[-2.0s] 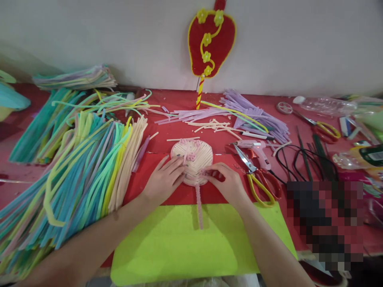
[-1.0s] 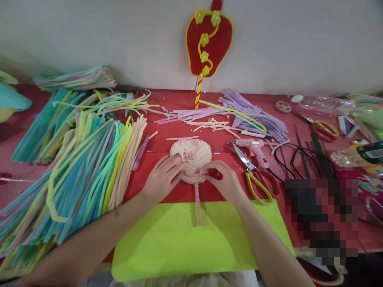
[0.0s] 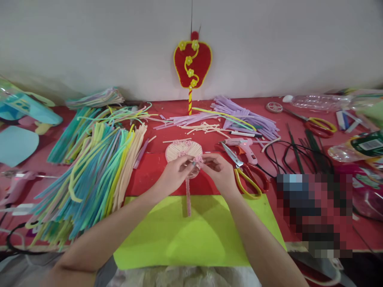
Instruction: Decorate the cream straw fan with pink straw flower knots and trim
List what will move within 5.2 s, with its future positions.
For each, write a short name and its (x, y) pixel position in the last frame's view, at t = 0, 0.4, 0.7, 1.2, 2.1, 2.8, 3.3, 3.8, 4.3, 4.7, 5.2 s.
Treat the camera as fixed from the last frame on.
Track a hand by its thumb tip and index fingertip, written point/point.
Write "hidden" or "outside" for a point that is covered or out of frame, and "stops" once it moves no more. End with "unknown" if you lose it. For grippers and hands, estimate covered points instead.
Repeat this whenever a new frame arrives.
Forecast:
pink straw flower knot: (198, 161) (202, 162) (203, 161) (201, 165) (200, 164) (193, 167) (192, 166) (192, 166) (191, 166) (195, 170) (195, 169)
left hand: (196, 165)/(199, 164) (196, 168)/(200, 166) (194, 167)/(200, 159) (192, 168)/(199, 166) (193, 166)/(197, 166) (171, 166)/(177, 166) (172, 174)/(179, 167) (189, 186)/(189, 172) (189, 183)/(190, 171) (188, 182)/(190, 171) (179, 180)/(184, 168)
right hand: (200, 165)/(202, 158) (203, 162)/(203, 160) (204, 163)/(205, 156) (201, 168)/(202, 162) (201, 167)/(201, 164) (193, 166)/(196, 165) (191, 166)/(196, 165) (191, 165)/(198, 163) (196, 167)/(193, 168) (202, 186)/(197, 175) (202, 182)/(195, 171)

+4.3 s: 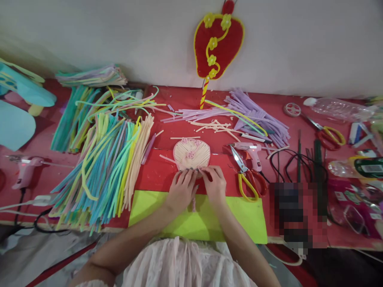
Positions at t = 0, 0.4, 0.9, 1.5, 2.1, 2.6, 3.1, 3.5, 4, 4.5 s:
short pink straw trim strip: (167, 159) (167, 159) (167, 159) (167, 159) (176, 163) (178, 163) (180, 163) hidden hidden hidden
left hand: (195, 184)/(197, 172) (195, 183)/(197, 171) (187, 182)/(192, 170) (169, 178)/(170, 174) (182, 162)/(182, 160) stops
right hand: (204, 171)/(201, 171) (208, 188)/(204, 176) (207, 183)/(201, 172) stops

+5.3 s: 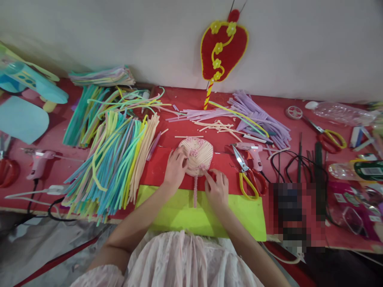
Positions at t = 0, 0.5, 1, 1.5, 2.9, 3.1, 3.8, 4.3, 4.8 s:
left hand: (186, 160)/(187, 161) (185, 160)/(187, 160) (187, 159)/(191, 156) (187, 160)/(192, 155) stops

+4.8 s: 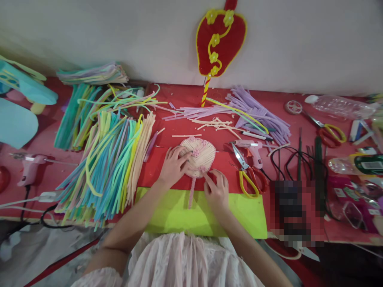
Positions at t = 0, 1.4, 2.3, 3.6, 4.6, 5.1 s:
left hand: (186, 162)/(192, 154) (189, 167)/(191, 154) (190, 168)/(191, 154) (191, 165)/(179, 142) (190, 167)/(191, 150) (191, 166)/(193, 153)

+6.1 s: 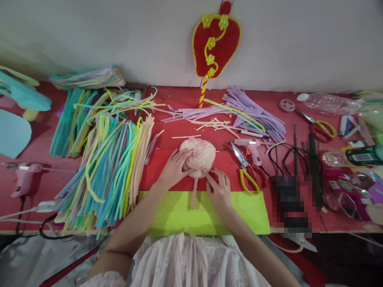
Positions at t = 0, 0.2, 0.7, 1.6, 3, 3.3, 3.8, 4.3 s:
pink straw flower knot: (205, 170) (204, 170) (205, 169) (203, 170) (202, 171) (205, 169) (209, 165) (206, 161)
left hand: (193, 169)/(193, 154) (193, 169)/(193, 153) (190, 164)/(192, 154) (186, 159)/(190, 153) (182, 164)/(186, 157) (183, 163)/(188, 155) (186, 166)/(190, 157) (186, 167)/(190, 159)
right hand: (211, 182)/(203, 173) (211, 182)/(204, 174) (212, 182)/(204, 173) (211, 181)/(204, 172) (206, 171)/(207, 170) (207, 171)/(208, 171) (212, 163)/(214, 163) (209, 159)/(210, 160)

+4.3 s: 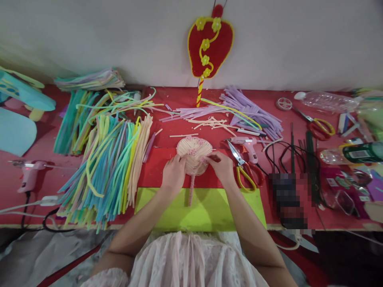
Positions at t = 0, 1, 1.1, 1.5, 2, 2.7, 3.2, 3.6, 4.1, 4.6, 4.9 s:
pink straw flower knot: (202, 159) (202, 158) (202, 158) (202, 159) (200, 166) (197, 169) (197, 169) (198, 169) (198, 169) (201, 170) (200, 171)
left hand: (183, 164)/(187, 157) (190, 169)/(185, 157) (190, 170)/(185, 156) (185, 164)/(186, 157) (181, 161)/(185, 154) (185, 154)/(189, 151) (186, 156)/(190, 150) (186, 157)/(190, 151) stops
right hand: (205, 157)/(207, 158) (205, 157)/(206, 158) (204, 157)/(207, 158) (204, 159)/(204, 158) (202, 167)/(203, 165) (201, 168)/(201, 169) (202, 168)/(202, 169) (202, 169)/(202, 169) (202, 169)/(201, 170) (205, 175)/(200, 170) (206, 179)/(202, 172)

